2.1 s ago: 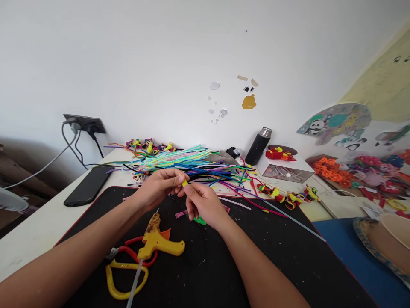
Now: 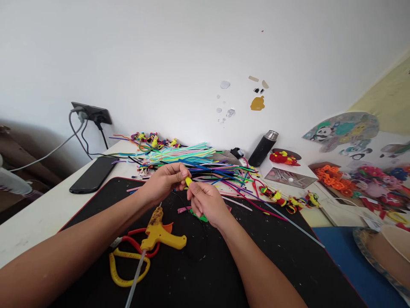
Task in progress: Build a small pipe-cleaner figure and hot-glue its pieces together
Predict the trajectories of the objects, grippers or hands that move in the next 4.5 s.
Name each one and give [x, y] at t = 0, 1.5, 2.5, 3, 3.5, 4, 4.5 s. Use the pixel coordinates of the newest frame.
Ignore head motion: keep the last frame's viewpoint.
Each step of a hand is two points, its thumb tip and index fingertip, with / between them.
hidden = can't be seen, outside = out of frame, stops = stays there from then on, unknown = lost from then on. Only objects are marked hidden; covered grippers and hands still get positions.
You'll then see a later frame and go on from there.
small yellow pipe-cleaner figure: [188, 181] [189, 179] [190, 176] [189, 175] [190, 177] [189, 175] [188, 172]
left hand: [193, 173]/[186, 178] [191, 173]/[187, 177] [189, 169]/[195, 175] [189, 169]/[190, 172] [192, 171]/[194, 175] [192, 171]/[191, 177] [189, 168]/[188, 173]
right hand: [191, 180]/[190, 198] [192, 179]/[192, 197] [195, 177]/[193, 195] [198, 175]/[190, 191] [193, 179]/[189, 190] [192, 179]/[189, 190] [187, 183]/[186, 194]

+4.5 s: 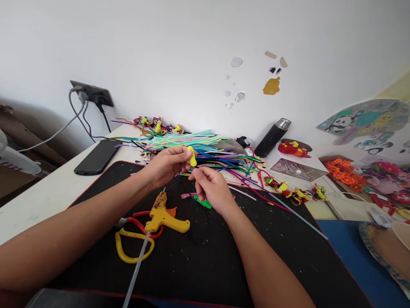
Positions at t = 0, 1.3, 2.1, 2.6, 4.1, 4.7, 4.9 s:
small yellow pipe-cleaner figure: [193, 157] [183, 144] [173, 132] [180, 141] [191, 143] hidden hidden
yellow hot glue gun: [160, 216] [161, 204] [196, 165] [219, 154] [222, 154] [231, 150] [238, 150]
left hand: [195, 153]/[192, 158] [185, 138]/[191, 137] [176, 128]/[182, 126] [182, 136]/[187, 134] [184, 147]/[185, 139] [189, 144]/[188, 139] [190, 141]/[182, 161]
right hand: [192, 169]/[190, 181] [163, 218]/[173, 213] [200, 165]/[191, 171] [215, 157]/[207, 162] [213, 156]/[207, 169] [222, 153]/[214, 166] [231, 150]/[221, 159]

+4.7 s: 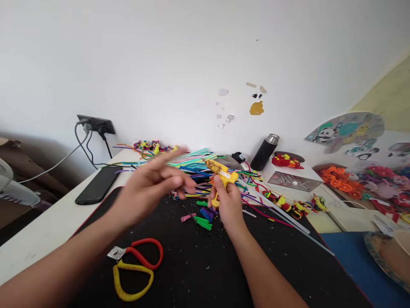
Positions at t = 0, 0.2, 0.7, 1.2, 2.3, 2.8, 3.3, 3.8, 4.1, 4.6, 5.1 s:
small yellow pipe-cleaner figure: hidden hidden hidden hidden [196, 187] [195, 184] [183, 171] [182, 171] [183, 172] stops
yellow hot glue gun: [222, 174] [228, 173] [237, 168] [231, 171] [214, 180] [212, 180] [215, 177] [211, 179] stops
left hand: [182, 174]/[183, 168] [185, 166]/[179, 185] [204, 184]/[207, 188] [207, 189]/[205, 191] [202, 191]/[200, 186] [199, 185]/[194, 185] [186, 172]/[180, 172] stops
right hand: [216, 175]/[210, 186] [223, 172]/[216, 180] [233, 168]/[224, 175] [225, 169]/[219, 186] [204, 181]/[203, 187] [203, 181]/[201, 190] [212, 177]/[201, 181] [206, 181]/[198, 194] [205, 182]/[199, 199] [204, 182]/[204, 212] [204, 183]/[203, 211]

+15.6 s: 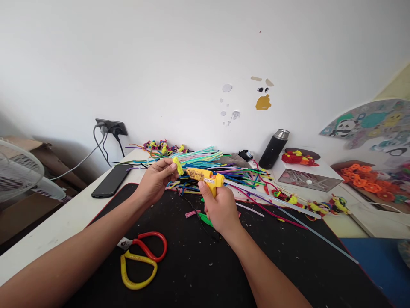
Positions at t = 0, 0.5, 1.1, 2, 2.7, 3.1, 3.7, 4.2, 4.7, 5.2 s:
small yellow pipe-cleaner figure: [178, 166] [181, 169] [184, 172] [173, 162] [176, 166] [177, 167] [181, 171] [182, 171] [183, 174] [185, 175]
yellow hot glue gun: [205, 177] [206, 177] [207, 177] [180, 207] [170, 228] stops
small pink pipe-cleaner piece: [190, 214] [190, 214] [190, 214] [190, 214] [190, 214] [190, 214] [190, 214] [190, 214] [196, 208] [197, 197]
left hand: [178, 166]/[175, 166] [181, 168]/[178, 170] [184, 171]/[181, 175] [174, 161]/[170, 165] [178, 166]/[174, 168] [178, 166]/[174, 169] [181, 168]/[178, 172] [183, 170]/[179, 173] [185, 172]/[182, 176] [186, 173]/[182, 177]
right hand: [200, 181]/[203, 202] [201, 181]/[204, 204] [201, 180]/[205, 203] [174, 213]/[184, 210] [188, 205]/[187, 208] [201, 203]/[200, 205] [198, 212]/[198, 212] [203, 201]/[202, 202] [202, 206]/[203, 206] [202, 196]/[202, 198]

